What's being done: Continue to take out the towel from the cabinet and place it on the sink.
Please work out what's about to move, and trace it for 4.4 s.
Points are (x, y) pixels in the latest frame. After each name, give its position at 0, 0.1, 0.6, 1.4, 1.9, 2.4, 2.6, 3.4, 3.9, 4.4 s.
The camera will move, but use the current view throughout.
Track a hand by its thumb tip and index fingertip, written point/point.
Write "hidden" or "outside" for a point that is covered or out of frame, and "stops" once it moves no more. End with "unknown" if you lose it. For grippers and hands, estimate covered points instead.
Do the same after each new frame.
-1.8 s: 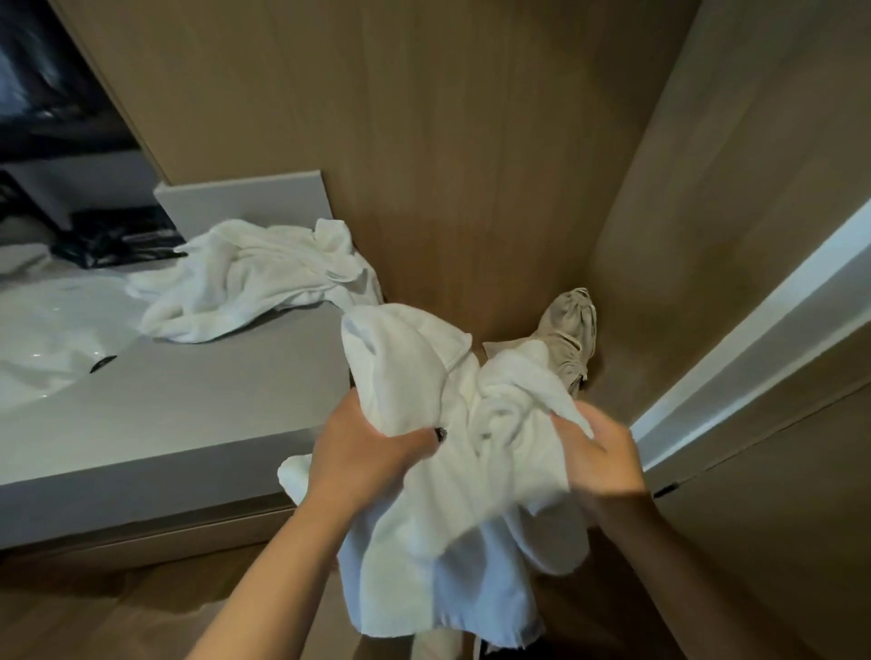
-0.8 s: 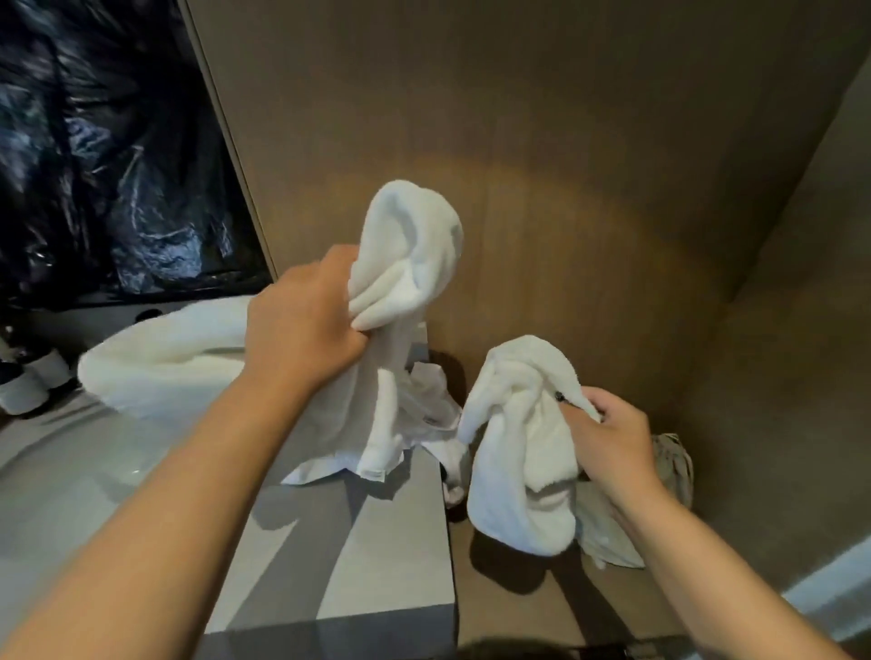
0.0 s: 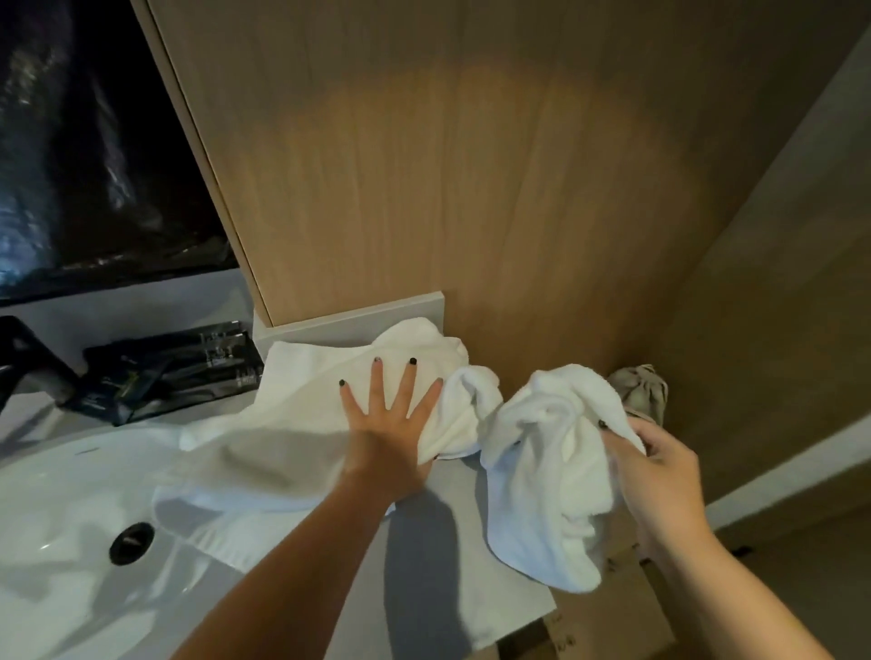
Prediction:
white towel: (306, 435) (310, 438) (242, 516) stops
white towel: (551, 469) (550, 467) (554, 407) (399, 241) (414, 420) (423, 418) (422, 422) (396, 400) stops
left hand: (438, 442)/(430, 376) (445, 441)/(432, 373) (507, 394)/(499, 367) (18, 97)/(44, 123) (344, 397)/(330, 335) (351, 415)/(323, 363) (351, 416)/(322, 364) (430, 475)/(402, 419) (651, 636)/(610, 562) outside
right hand: (595, 425)/(590, 415) (589, 422)/(581, 412) (584, 326)/(560, 336) outside (368, 430)/(364, 363) (364, 426)/(378, 370) (368, 433)/(376, 372) (501, 480)/(498, 407) (748, 641)/(708, 561) outside

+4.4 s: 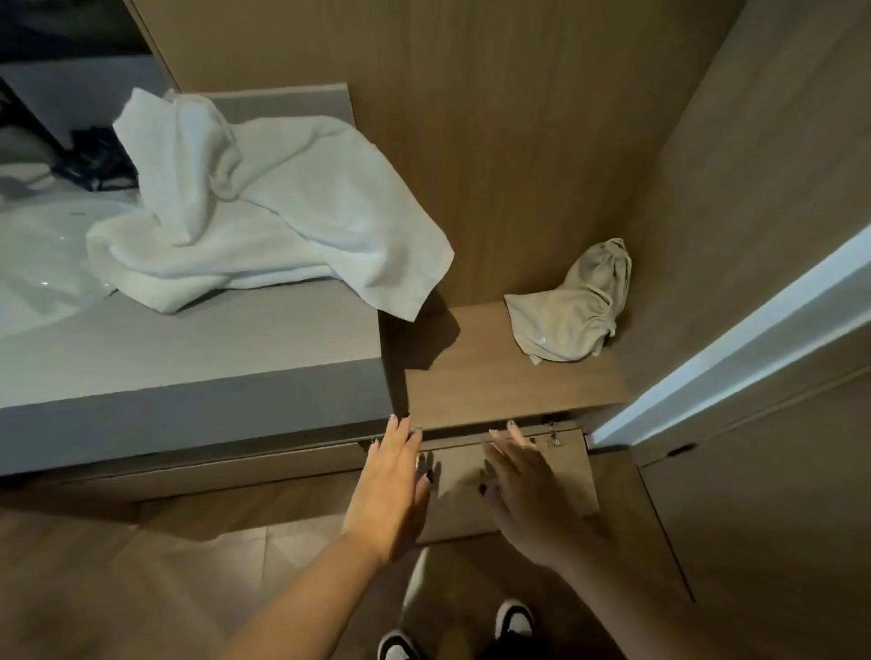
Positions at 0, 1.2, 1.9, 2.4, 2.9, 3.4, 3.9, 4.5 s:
white towel: hidden (402, 434) (404, 424) (444, 444) (468, 459) (495, 458) (497, 475) (475, 488)
white towel: hidden hidden hidden (432, 473) (432, 473) (432, 473) (450, 482) (458, 492)
left hand: (423, 465)/(419, 415) (423, 470)/(405, 457) (389, 450)/(380, 442) (446, 447)/(449, 452) (465, 453)/(469, 455) (434, 443)/(416, 432) (468, 474)/(464, 459) (449, 484)/(448, 475)
right hand: (486, 478)/(484, 432) (446, 473)/(449, 459) (459, 452)/(461, 438) (457, 463)/(462, 423) (469, 466)/(466, 450) (498, 469)/(512, 461) (493, 489)/(483, 445) (467, 478)/(467, 449)

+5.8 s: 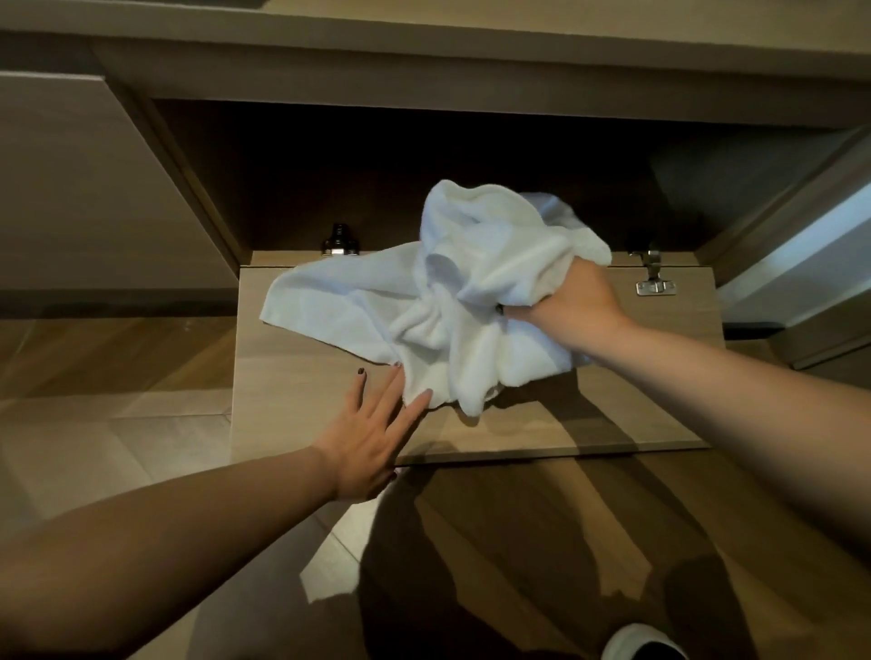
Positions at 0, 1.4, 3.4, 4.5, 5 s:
white towel: (504, 279) (546, 123) hidden hidden hidden
white towel: (374, 306) (378, 82) hidden hidden hidden
wooden drop-down cabinet door: (476, 374) (430, 282) hidden (490, 183) (463, 168)
left hand: (410, 466)/(422, 382) (370, 264)/(354, 165) unknown
right hand: (494, 299)/(512, 271) (523, 80)/(486, 89) unknown

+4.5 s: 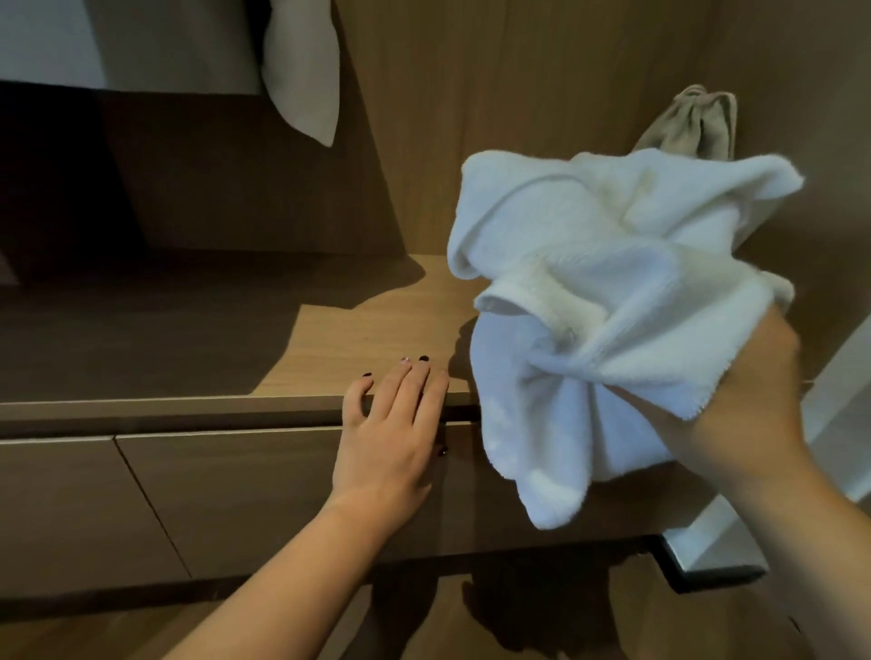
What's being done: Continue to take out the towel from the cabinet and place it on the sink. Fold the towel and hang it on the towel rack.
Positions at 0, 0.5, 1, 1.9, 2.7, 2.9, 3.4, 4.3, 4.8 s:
white towel: hidden hidden (505, 285) hidden hidden hidden hidden outside outside
wooden drop-down cabinet door: (435, 490) (411, 481) (438, 452) hidden hidden hidden hidden hidden hidden
left hand: (425, 471)/(426, 385) (427, 449)/(432, 377) (428, 475)/(423, 400) unknown

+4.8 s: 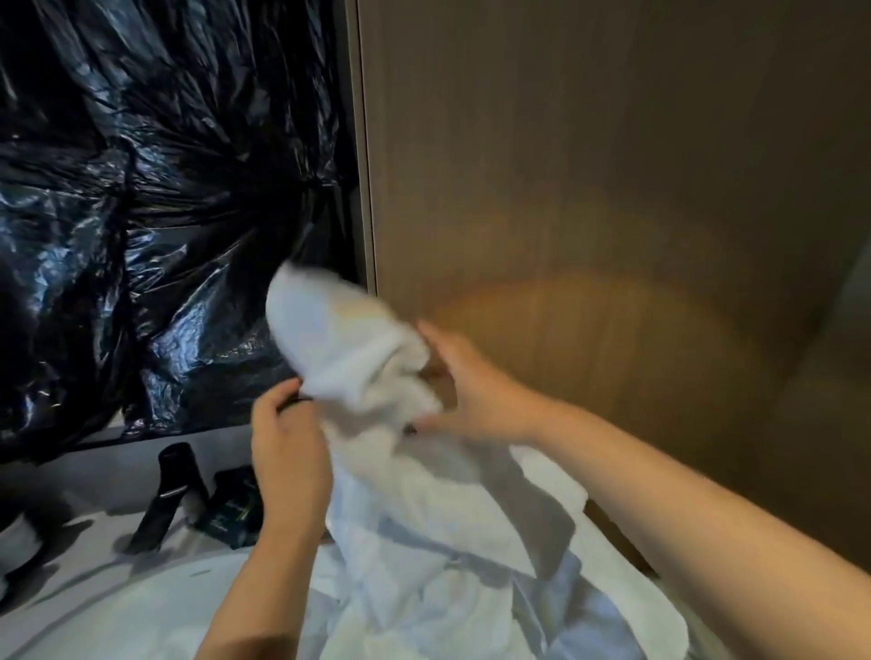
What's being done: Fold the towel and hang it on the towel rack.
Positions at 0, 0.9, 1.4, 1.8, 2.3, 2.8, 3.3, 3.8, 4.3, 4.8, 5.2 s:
white towel: (415, 442) (452, 536) (444, 525) (458, 533) (467, 559) (461, 554) outside outside hidden hidden hidden
left hand: (306, 403)/(303, 375) (447, 485)/(435, 425) (442, 517)/(432, 460) (431, 511)/(418, 464) (442, 538)/(438, 524) (360, 550)/(367, 499) outside outside unknown
right hand: (411, 418)/(412, 329) (466, 454)/(452, 415) (467, 491)/(468, 448) (463, 532)/(473, 466) (483, 554)/(479, 483) (481, 465)/(456, 451) (500, 514)/(496, 537) (758, 580)/(740, 546) unknown

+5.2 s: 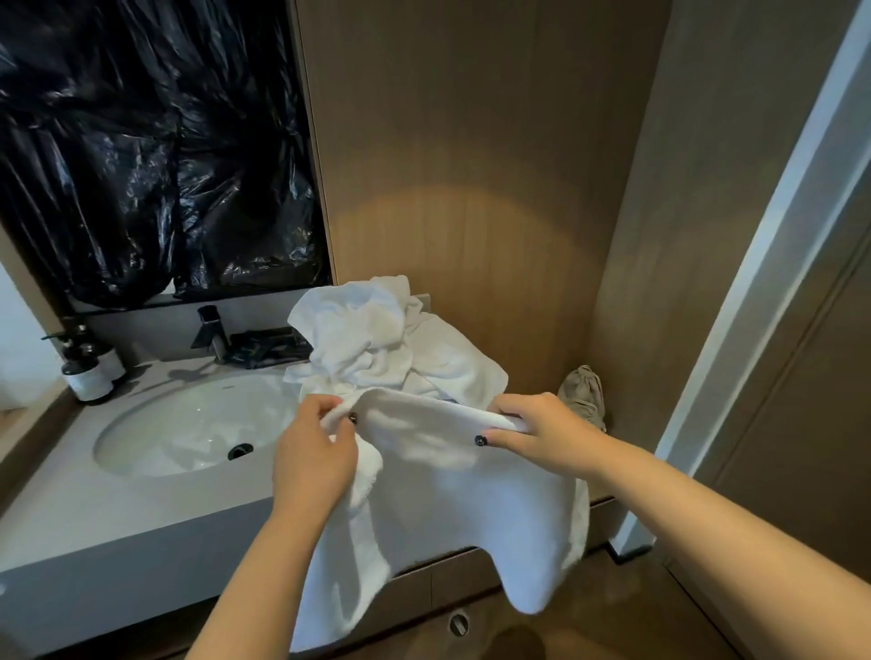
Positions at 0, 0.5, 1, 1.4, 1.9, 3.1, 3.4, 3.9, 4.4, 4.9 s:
white towel: (442, 490) (433, 538) (434, 467) (427, 474) (407, 571) (376, 545) (375, 525) (395, 549) (434, 528) (459, 448)
left hand: (344, 419)/(345, 400) (405, 448)/(416, 444) (338, 396)/(337, 403) (328, 390)/(328, 391) (387, 503)/(395, 491) (356, 464)/(348, 437) (356, 464)/(351, 447) (374, 462)/(370, 448) (417, 499)/(417, 485) (423, 468)/(410, 482)
right hand: (478, 436)/(499, 439) (429, 453)/(434, 448) (515, 422)/(528, 430) (507, 412)/(516, 397) (435, 534)/(403, 506) (360, 456)/(365, 464) (372, 457)/(369, 454) (396, 453)/(390, 429) (436, 417)/(432, 421) (452, 318)/(451, 327)

